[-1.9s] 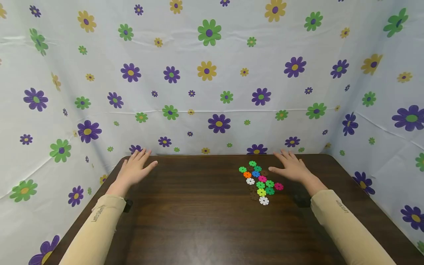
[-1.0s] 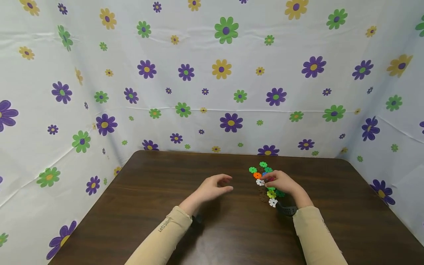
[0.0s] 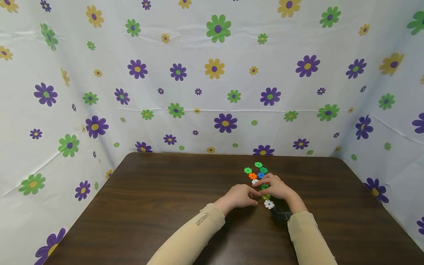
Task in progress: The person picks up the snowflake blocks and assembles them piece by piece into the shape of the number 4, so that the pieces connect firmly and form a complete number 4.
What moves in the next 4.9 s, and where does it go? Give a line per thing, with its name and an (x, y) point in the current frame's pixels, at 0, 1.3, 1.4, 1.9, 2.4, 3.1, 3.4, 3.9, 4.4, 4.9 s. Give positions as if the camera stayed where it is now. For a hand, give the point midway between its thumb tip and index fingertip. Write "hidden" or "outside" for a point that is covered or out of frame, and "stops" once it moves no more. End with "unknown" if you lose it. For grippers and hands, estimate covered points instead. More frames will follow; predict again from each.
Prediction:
brown snowflake block: hidden (258, 201) (258, 201) (251, 190) (222, 173) (218, 173) (217, 173) (222, 174) stops
brown snowflake block: hidden (260, 188) (260, 187) (259, 186) (257, 177) (237, 172) (236, 172) (229, 173) stops
left hand: (260, 203) (257, 206) (257, 206) (250, 193) (224, 175) (217, 176) (217, 175) (218, 177) stops
right hand: (256, 192) (259, 190) (259, 189) (259, 187) (257, 177) (238, 172) (237, 170) (232, 173) stops

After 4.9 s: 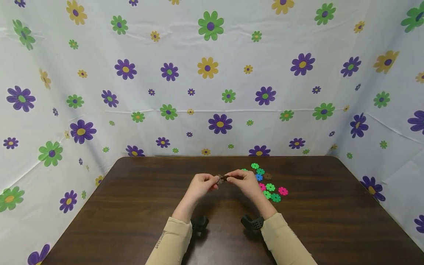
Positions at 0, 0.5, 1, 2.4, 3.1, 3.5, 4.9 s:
brown snowflake block: (225, 177) (222, 180) stops
white snowflake block: (253, 185) (253, 185) (253, 185) (253, 185) (251, 186) (252, 186) (236, 176)
right hand: (227, 179) (224, 180) (223, 181) (254, 186) (252, 188) (254, 187) (237, 175)

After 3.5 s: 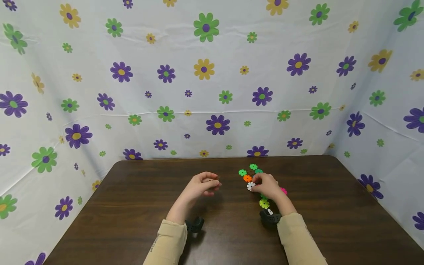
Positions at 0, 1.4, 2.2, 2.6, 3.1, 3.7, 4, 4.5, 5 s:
white snowflake block: (251, 186) (234, 177) (228, 177) (228, 178) (227, 178) stops
left hand: (218, 182) (222, 183) stops
right hand: (253, 188) (236, 175) (230, 175) (229, 175) (228, 176) (228, 177) (228, 177) (228, 176) (247, 174)

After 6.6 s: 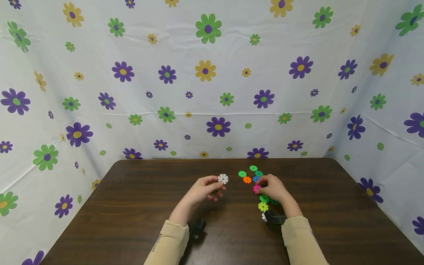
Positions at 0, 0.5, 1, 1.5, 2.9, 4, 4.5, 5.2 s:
pink snowflake block: (257, 189) (253, 186) (239, 179) (232, 176) (230, 177) (229, 180) (227, 179) (225, 177)
right hand: (257, 189) (254, 185) (240, 176) (234, 175) (232, 176) (231, 177) (235, 173) (278, 189)

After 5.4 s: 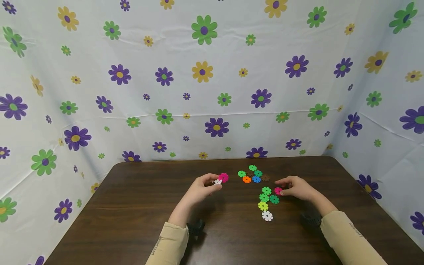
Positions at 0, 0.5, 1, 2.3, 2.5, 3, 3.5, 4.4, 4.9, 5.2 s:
pink snowflake block: (279, 191) (280, 192) (265, 180) (231, 174) (231, 174) (229, 176) (229, 175) (227, 176) stops
right hand: (279, 191) (279, 192) (264, 179) (233, 173) (232, 173) (231, 174) (230, 174) (232, 174) (262, 185) (274, 196)

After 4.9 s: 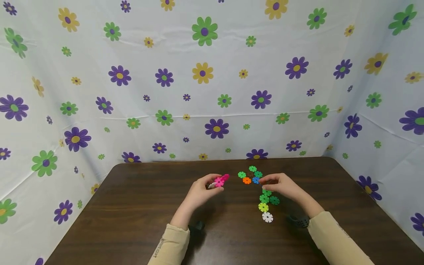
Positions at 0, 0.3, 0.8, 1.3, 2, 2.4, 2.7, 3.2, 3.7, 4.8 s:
dark green snowflake block: (274, 200) (274, 200) (274, 200) (273, 198) (236, 173) (233, 172) (232, 174) stops
right hand: (262, 186) (274, 197) (274, 202) (272, 197) (237, 172) (236, 172) (234, 173) (233, 176) (233, 178) (235, 175)

